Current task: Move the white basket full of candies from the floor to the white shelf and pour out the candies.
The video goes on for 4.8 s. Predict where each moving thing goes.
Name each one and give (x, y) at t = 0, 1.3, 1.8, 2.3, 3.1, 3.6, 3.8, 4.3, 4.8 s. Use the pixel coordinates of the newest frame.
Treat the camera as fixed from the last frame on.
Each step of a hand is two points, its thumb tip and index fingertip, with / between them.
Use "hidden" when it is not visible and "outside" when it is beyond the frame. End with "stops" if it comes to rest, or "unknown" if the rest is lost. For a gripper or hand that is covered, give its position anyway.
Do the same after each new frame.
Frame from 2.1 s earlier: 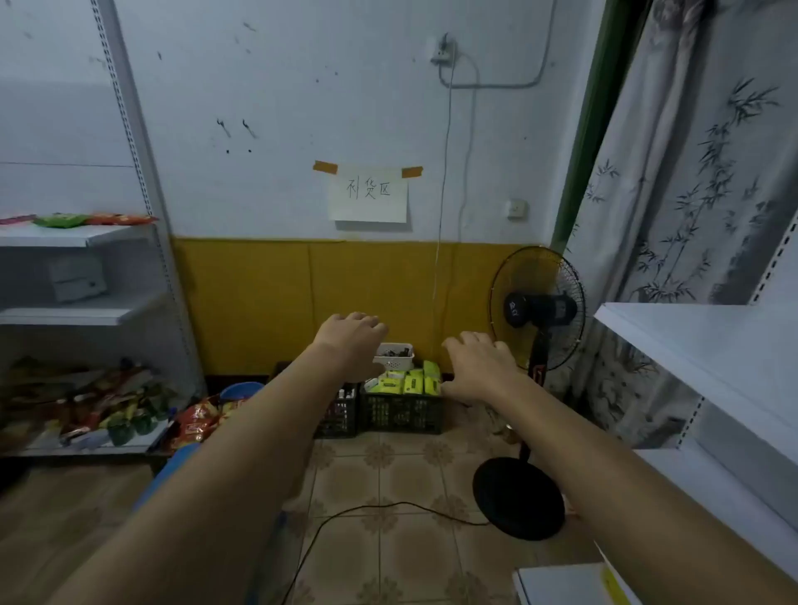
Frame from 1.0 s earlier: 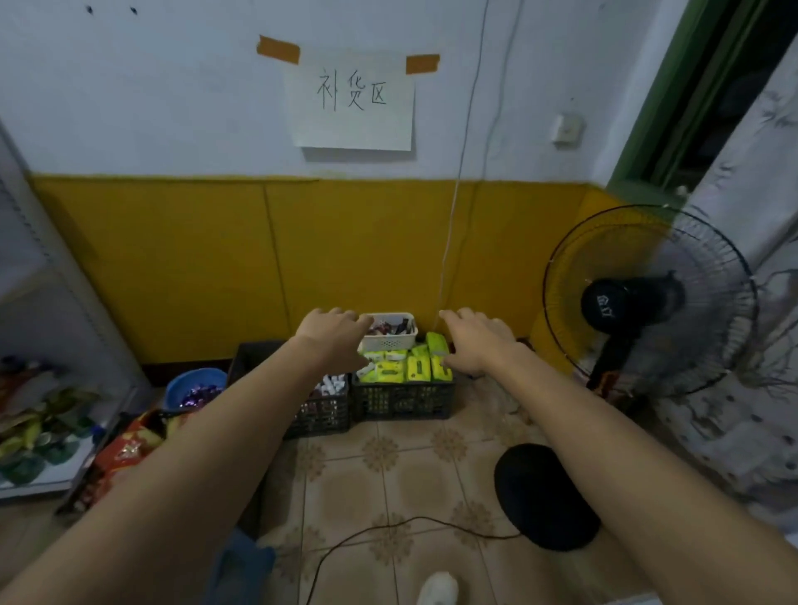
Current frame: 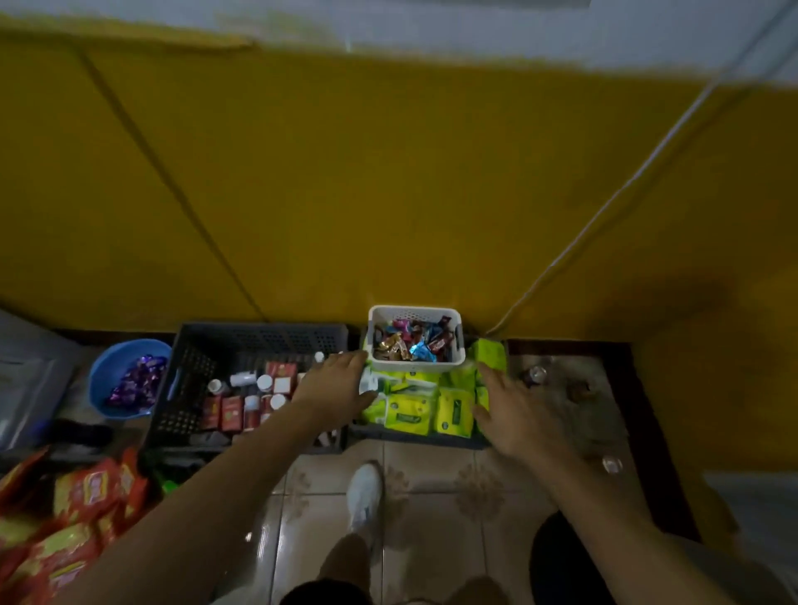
white perforated basket: (415, 338) (422, 332) (452, 373) (538, 539) hidden hidden hidden hidden hidden
pile of assorted wrapped candies: (414, 341) (420, 332) (454, 376) (546, 541) hidden hidden hidden hidden hidden
left hand: (378, 390)/(366, 348) (370, 351)/(369, 349) (378, 407)/(379, 404) (429, 498)/(435, 470) unknown
right hand: (471, 400)/(483, 354) (462, 366)/(465, 364) (512, 446)/(510, 440) outside unknown

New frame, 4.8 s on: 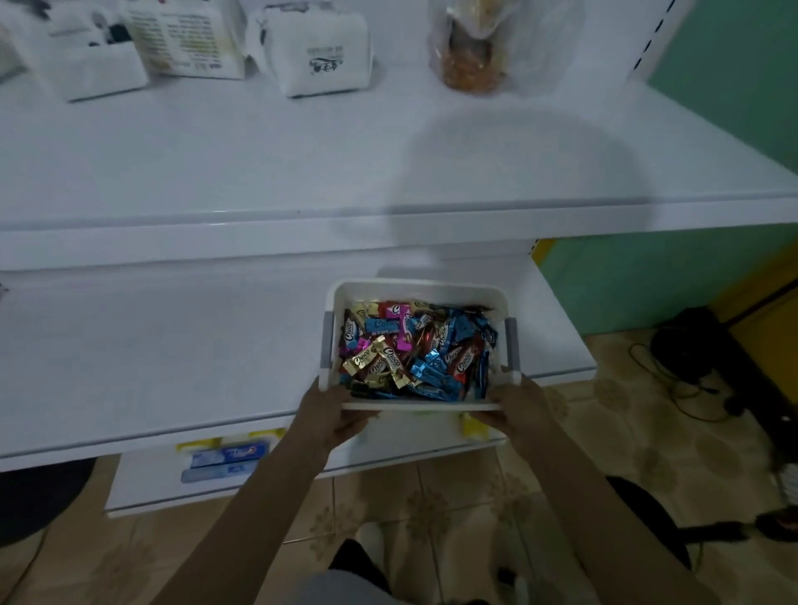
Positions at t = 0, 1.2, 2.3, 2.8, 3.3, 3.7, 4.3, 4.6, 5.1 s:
white perforated basket: (419, 346) (446, 334) (435, 325) (434, 325) (415, 288) (416, 287) (413, 278) (402, 266) (398, 264)
pile of assorted wrapped candies: (416, 352) (446, 341) (443, 336) (444, 337) (420, 296) (419, 299) (415, 288) (403, 271) (399, 272)
left hand: (348, 392)/(354, 380) (415, 375)/(418, 376) (388, 357)/(397, 366) (387, 357)/(370, 351) (356, 308)/(355, 317) (365, 315)/(352, 309) (363, 307)/(348, 298) (412, 314)/(355, 298) (416, 310)/(360, 289)
right hand: (490, 381)/(484, 375) (503, 349)/(495, 342) (485, 320)/(479, 325) (486, 323)/(481, 327) (463, 294)/(461, 299) (466, 302)/(465, 306) (461, 284)/(458, 277) (448, 278)/(448, 269) (442, 286)/(445, 285)

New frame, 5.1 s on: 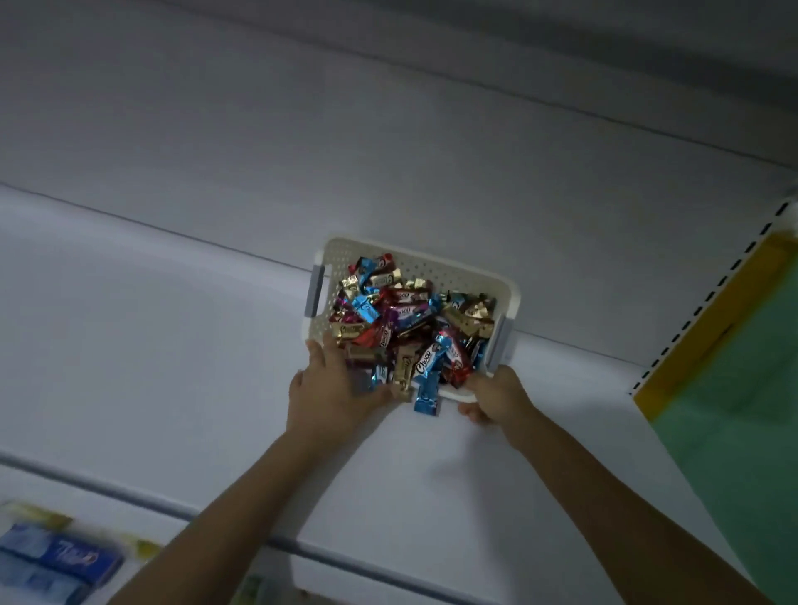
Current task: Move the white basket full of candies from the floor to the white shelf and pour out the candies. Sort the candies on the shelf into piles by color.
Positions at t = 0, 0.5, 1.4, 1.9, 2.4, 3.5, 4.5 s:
white perforated basket: (411, 319) (396, 302) (363, 269) (383, 222) (426, 284) (602, 417) (629, 427)
pile of assorted wrapped candies: (408, 331) (374, 355) (365, 358) (356, 363) (383, 391) (383, 391) (345, 355)
left hand: (407, 384)/(335, 325) (404, 435)/(366, 325) (370, 382)/(326, 306) (323, 334)/(287, 302) (324, 317)/(320, 304) (603, 493)/(587, 428) (297, 388)/(281, 315)
right hand: (469, 378)/(476, 380) (452, 355)/(446, 353) (446, 290)/(454, 258) (479, 271)/(476, 242) (524, 327)/(519, 325) (677, 413)/(664, 401) (409, 313)/(443, 324)

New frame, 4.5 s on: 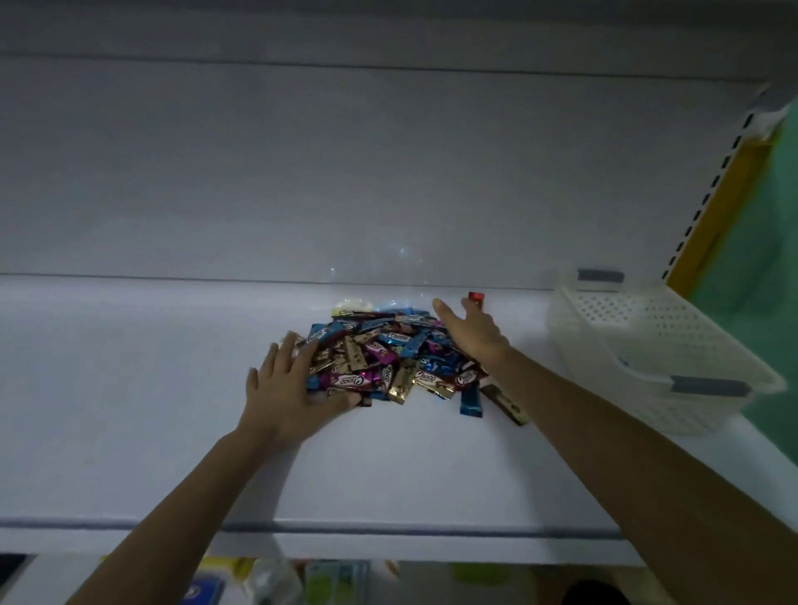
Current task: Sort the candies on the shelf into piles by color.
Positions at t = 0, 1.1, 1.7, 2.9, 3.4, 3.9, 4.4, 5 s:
pile of assorted wrapped candies: (389, 355) (370, 354) (353, 358) (371, 354) (364, 349) (373, 350) stops
left hand: (360, 396)/(316, 333) (353, 392)/(318, 330) (317, 356)/(315, 325) (327, 301)/(335, 304) (293, 297)/(301, 310) (275, 287)/(290, 309) (341, 353)/(341, 323) (317, 300)/(317, 280)
right hand: (431, 300)/(461, 301) (410, 328)/(441, 329) (365, 312)/(367, 309) (387, 315)/(386, 310) (316, 330)/(345, 299) (280, 328)/(285, 306) (350, 342)/(355, 326) (345, 321)/(351, 319)

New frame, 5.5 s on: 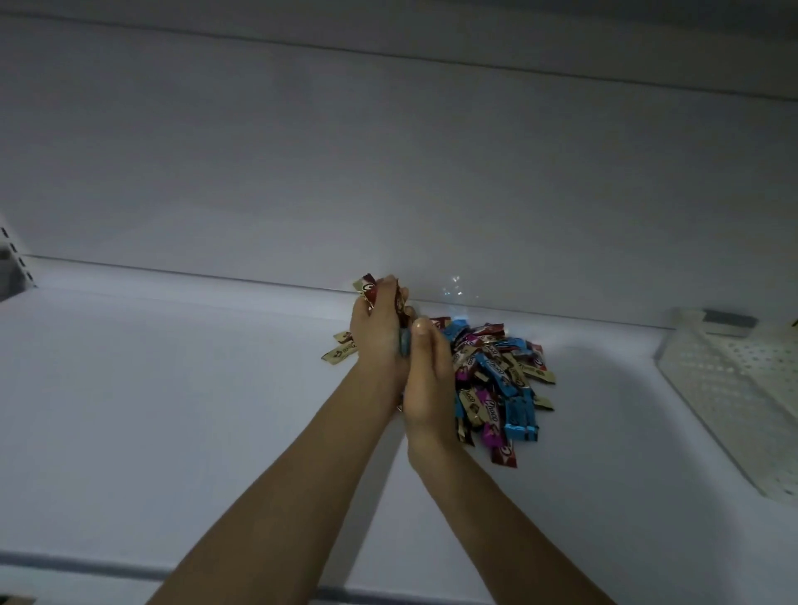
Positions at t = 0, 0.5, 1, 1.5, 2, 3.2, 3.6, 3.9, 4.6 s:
blue wrapped candy: hidden (379, 333) (234, 343) (171, 387) (144, 337) (130, 313) stops
blue wrapped candy: hidden hidden (130, 371) (28, 379) (28, 379) (53, 380) (57, 381) (57, 380) (47, 380)
gold wrapped candy: hidden hidden hidden hidden hidden (130, 351) (158, 332) (166, 354) (163, 328)
gold wrapped candy: hidden hidden hidden outside outside outside (2, 365) (2, 367) (171, 354)
gold and red wrapped candy: (368, 288) (329, 303) (98, 351) outside outside outside (2, 345) (4, 347) outside
pair of red wrapped candies: hidden hidden (184, 373) (72, 401) (74, 396) (84, 384) (90, 383) (91, 387) (85, 402)
left hand: (394, 282)/(399, 290) (356, 292)/(375, 297) (164, 332)/(172, 346) (65, 352)/(77, 347) (66, 357)/(78, 347) (95, 363)/(101, 371) (93, 358)/(103, 360) (95, 359)/(102, 361) (89, 353)/(92, 370)
right hand: (413, 321)/(402, 307) (387, 304)/(372, 297) (244, 304)/(217, 313) (178, 371)/(171, 370) (131, 380)/(129, 340) (148, 342)/(143, 343) (191, 334)/(193, 336) (200, 353)/(198, 357) (241, 334)/(245, 332)

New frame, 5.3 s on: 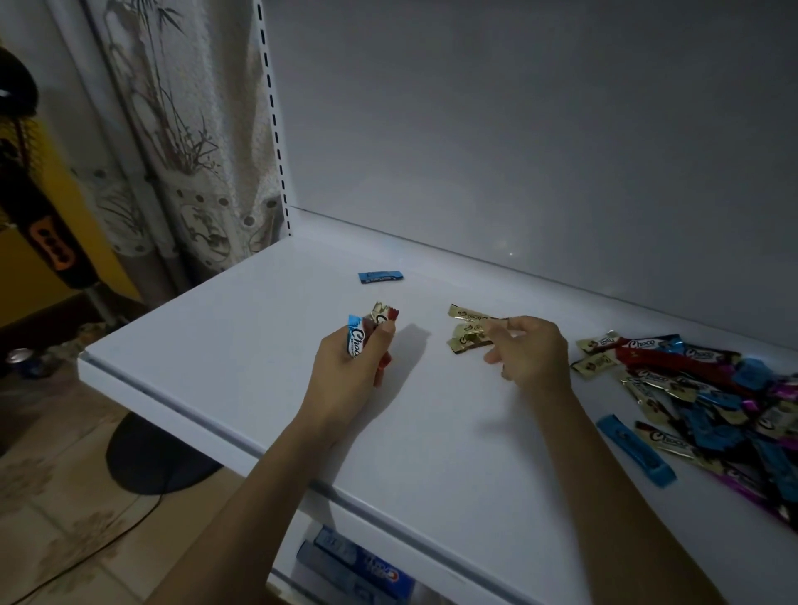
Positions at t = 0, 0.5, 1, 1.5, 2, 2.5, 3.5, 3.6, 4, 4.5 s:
blue wrapped candy: (355, 337) (360, 339) (372, 352) (384, 364) (383, 373) (386, 307) (382, 270) stops
gold and red wrapped candy: (383, 317) (413, 328) (482, 345) stops
pair of red wrapped candies: (384, 359) (381, 333) (376, 353) (403, 335) (403, 323) (310, 299) (355, 335) (348, 341) stops
left hand: (385, 318)/(390, 331) (394, 329)/(404, 328) (355, 303)/(380, 305) (388, 319)/(407, 330) (387, 322)/(396, 325) (304, 297)/(315, 308) (351, 345)/(351, 315) (365, 347)/(344, 300) (554, 414)/(545, 352) outside/(785, 418)
right hand: (489, 316)/(499, 322) (443, 311)/(440, 310) (481, 318)/(506, 305) (396, 340)/(390, 347) (409, 323)/(406, 325) (391, 316)/(395, 312) (423, 375)/(416, 363) (428, 366)/(424, 357) (557, 404)/(556, 373) outside

